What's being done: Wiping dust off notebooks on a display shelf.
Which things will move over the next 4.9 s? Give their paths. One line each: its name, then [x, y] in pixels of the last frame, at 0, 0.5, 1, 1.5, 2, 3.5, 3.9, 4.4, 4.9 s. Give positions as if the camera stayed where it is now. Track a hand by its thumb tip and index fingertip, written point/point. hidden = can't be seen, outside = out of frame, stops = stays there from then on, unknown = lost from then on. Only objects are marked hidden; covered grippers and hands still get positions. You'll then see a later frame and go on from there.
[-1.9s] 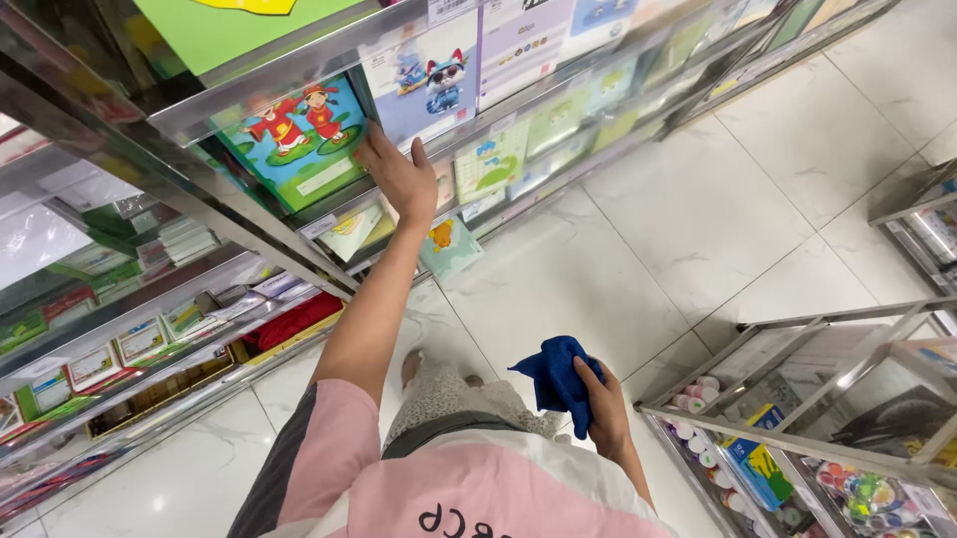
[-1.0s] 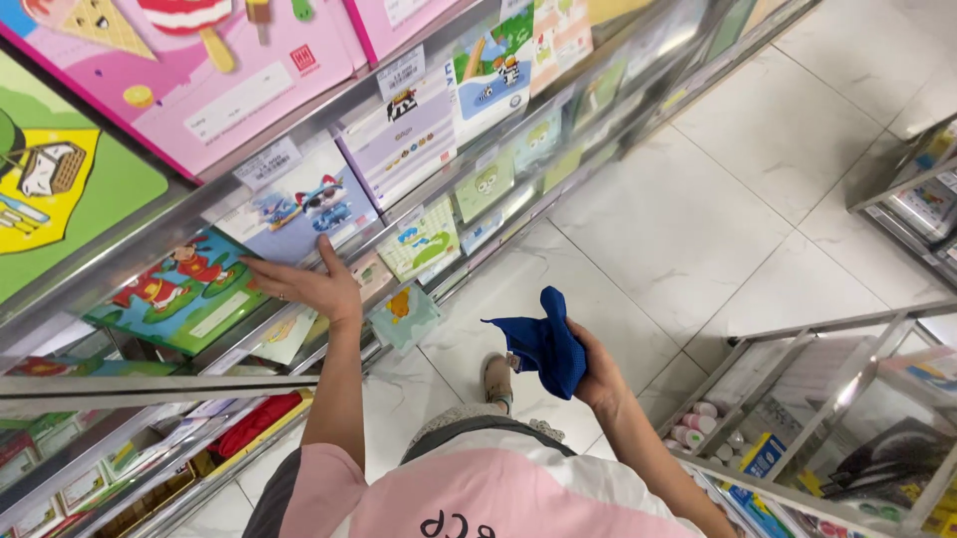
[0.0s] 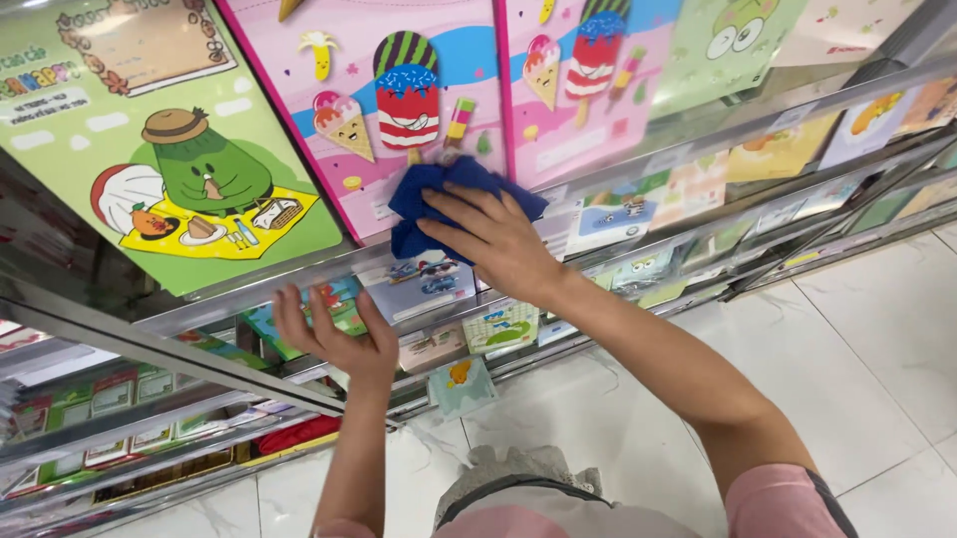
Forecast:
blue cleaning cloth: [449, 202] [449, 62] [403, 230] [554, 196] [620, 180] [719, 320] [681, 348] [685, 323] [684, 337]
pink ice cream notebook: [583, 67] [583, 67] [583, 67] [583, 67] [585, 99] [669, 236] [643, 191] [600, 100] [597, 90]
left hand: [358, 292]/[311, 288] [274, 234]/[206, 230] [258, 245]/[196, 236] [254, 243]/[225, 219] [531, 192]/[495, 147] [578, 305]/[573, 269] [575, 280]/[557, 252] [559, 122]/[516, 91] [561, 115]/[535, 80]
right hand: [471, 241]/[422, 219] [421, 118]/[391, 51] [421, 276]/[379, 253] [565, 230]/[556, 203] [641, 157]/[660, 123] [718, 319]/[718, 274] [681, 347]/[685, 310] [697, 319]/[703, 292] [695, 332]/[696, 307]

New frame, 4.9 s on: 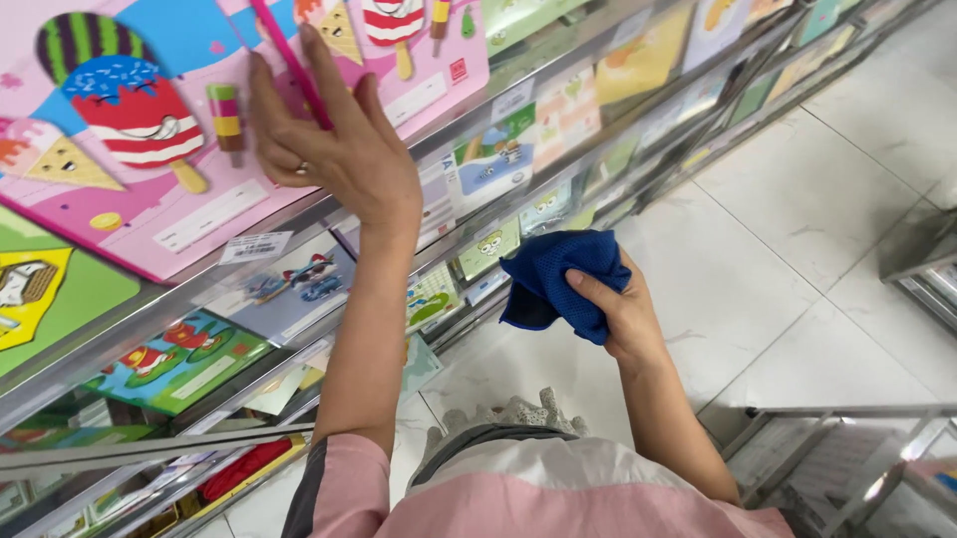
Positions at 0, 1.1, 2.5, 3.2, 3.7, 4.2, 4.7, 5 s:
blue cleaning cloth: [565, 281] [633, 312] [916, 275] [956, 193] [919, 118] outside [945, 86] [929, 80]
lavender capybara notebook: [718, 22] [718, 22] [718, 22] [717, 4] [776, 2] [889, 60] [889, 83] [922, 43]
left hand: [366, 74]/[310, 37] [340, 124]/[279, 105] [733, 182]/[728, 163] [694, 45]/[674, 42] [754, 46]/[736, 33] [855, 86]/[834, 63] [858, 85]/[835, 67] [896, 75]/[870, 63]
right hand: [573, 274]/[572, 248] [648, 303]/[645, 287] [942, 262]/[936, 258] outside [947, 102]/[933, 100] [882, 27]/outside [947, 64]/[905, 71] [925, 86]/[887, 86]

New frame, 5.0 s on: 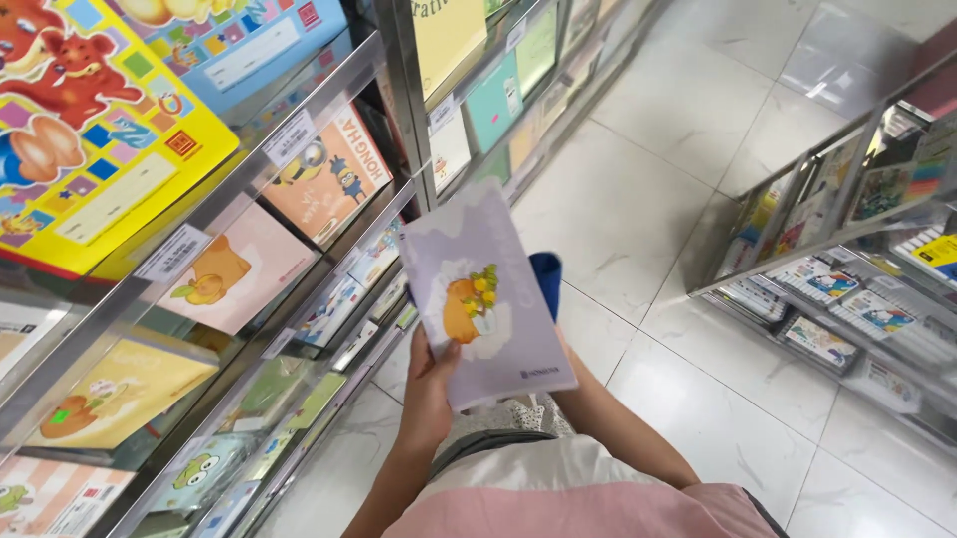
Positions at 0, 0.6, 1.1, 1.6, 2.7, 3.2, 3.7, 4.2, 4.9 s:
blue cleaning cloth: [546, 281] [483, 355] [502, 336] [521, 331] [650, 306] [655, 278] [652, 174] [626, 125] [608, 78]
lavender capybara notebook: [478, 299] [346, 286] [231, 267] [239, 266] [251, 267] stops
left hand: [461, 346]/[448, 309] [344, 336]/[316, 315] [212, 302]/[181, 301] [229, 301]/[187, 309] [503, 276]/[486, 260] [538, 230]/[525, 210] [543, 3]/outside outside outside
right hand: [537, 297]/[511, 286] [495, 337]/[485, 331] [512, 321]/[506, 318] [532, 312]/[525, 309] [668, 284]/[650, 286] [669, 260]/[655, 265] [658, 155]/[651, 159] [631, 106]/[624, 111] [610, 59]/[599, 62]

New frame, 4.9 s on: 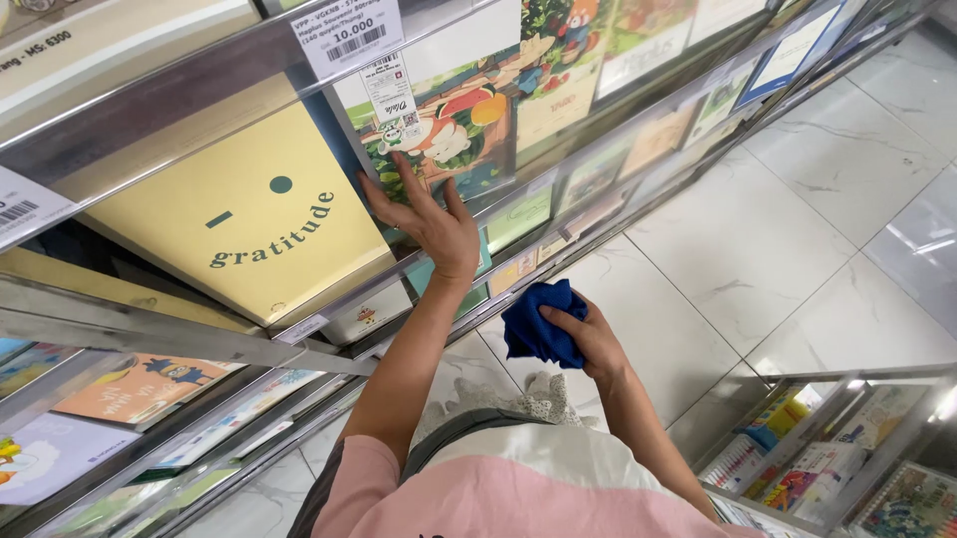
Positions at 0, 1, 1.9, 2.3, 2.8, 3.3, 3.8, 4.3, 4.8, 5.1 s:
blue cleaning cloth: [541, 323] [512, 180] [646, 189] [596, 237] [644, 323] [612, 269] [517, 186] [481, 206] [462, 204] [466, 197]
stack of fox and watermelon notebooks: [441, 112] [442, 125] [546, 190] [527, 262] [480, 249] [498, 222] [412, 146] [425, 133] stops
left hand: [445, 180]/[396, 155] [443, 173]/[364, 170] [540, 265]/[507, 239] [511, 279]/[511, 253] [460, 264]/[472, 231] [505, 256]/[478, 231] [411, 177]/[370, 160] [423, 186]/[378, 167] [390, 160]/[397, 141] [402, 160]/[404, 113]
right hand: [546, 307]/[542, 295] [502, 176]/[515, 127] [660, 165]/[662, 138] [543, 295]/[547, 229] [643, 324]/[625, 255] [601, 282]/[608, 217] [514, 202]/[531, 136] [470, 236]/[468, 159] [435, 243]/[430, 173] [436, 241]/[422, 189]

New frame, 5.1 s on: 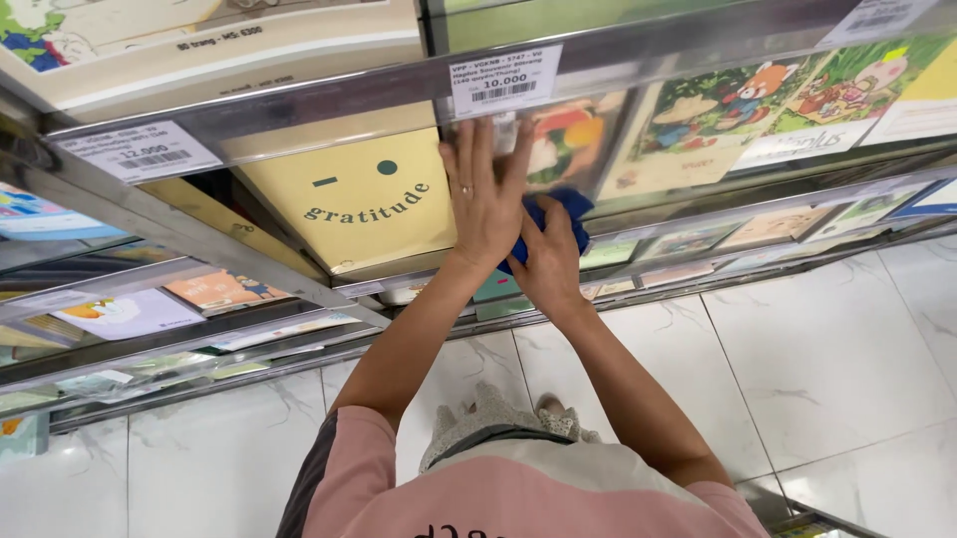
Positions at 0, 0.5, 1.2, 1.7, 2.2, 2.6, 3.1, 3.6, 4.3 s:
blue cleaning cloth: [553, 221] [551, 228] [551, 230] [709, 200] [912, 225] [796, 391] [857, 373] [899, 379] [942, 355]
left hand: [505, 166]/[525, 125] [526, 179]/[528, 142] [526, 171]/[525, 144] [503, 175]/[508, 148] [509, 176]/[506, 147] [491, 202]/[465, 187] outside outside outside
right hand: [507, 250]/[513, 200] [523, 269]/[527, 222] [530, 276]/[541, 229] [692, 244]/[698, 200] [887, 237]/[899, 227] [815, 384]/[800, 384] [887, 370]/[865, 367] [930, 375]/[905, 376] outside/[950, 349]

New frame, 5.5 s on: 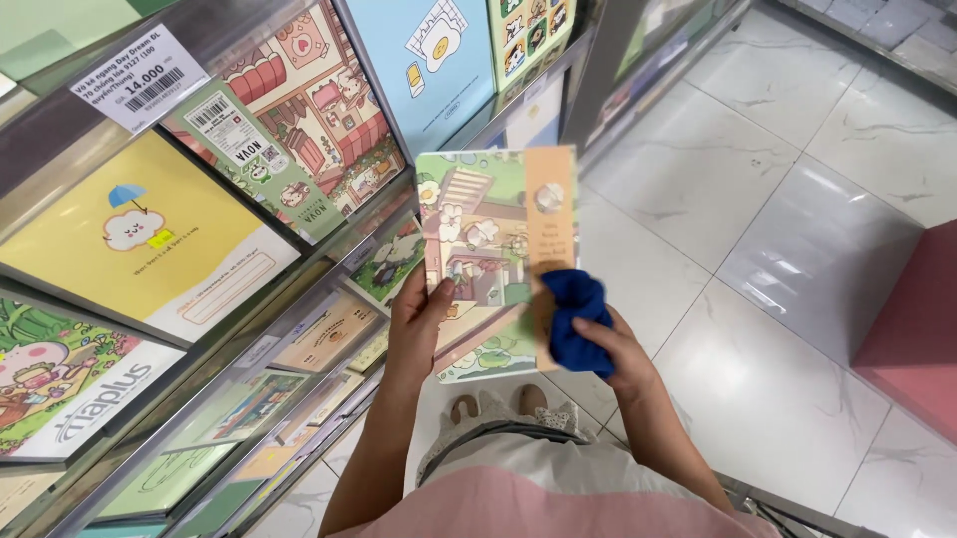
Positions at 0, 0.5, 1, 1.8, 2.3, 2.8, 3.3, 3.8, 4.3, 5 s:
blue cleaning cloth: [577, 318] [618, 288] [549, 308] [564, 316] [563, 319] [603, 315] [681, 318] [705, 302] [696, 163] [764, 155]
green and orange Nova notebook: [496, 262] [529, 277] [278, 161] [289, 134] [293, 143] [315, 142] stops
left hand: [445, 281]/[441, 250] [481, 297]/[485, 294] [280, 234]/[244, 217] [280, 187]/[229, 185] [292, 199]/[231, 199] [389, 221]/[330, 224] [515, 235]/[486, 213] [585, 227]/[568, 210] [319, 178]/[272, 215] [725, 24]/outside
right hand: [582, 324]/[564, 292] [601, 275]/[562, 258] [582, 303]/[559, 290] [596, 312]/[575, 303] [596, 314]/[577, 310] [633, 308]/[611, 302] [719, 311]/[692, 302] [742, 296]/[719, 289] [722, 144]/[701, 144] [794, 141]/[768, 140]

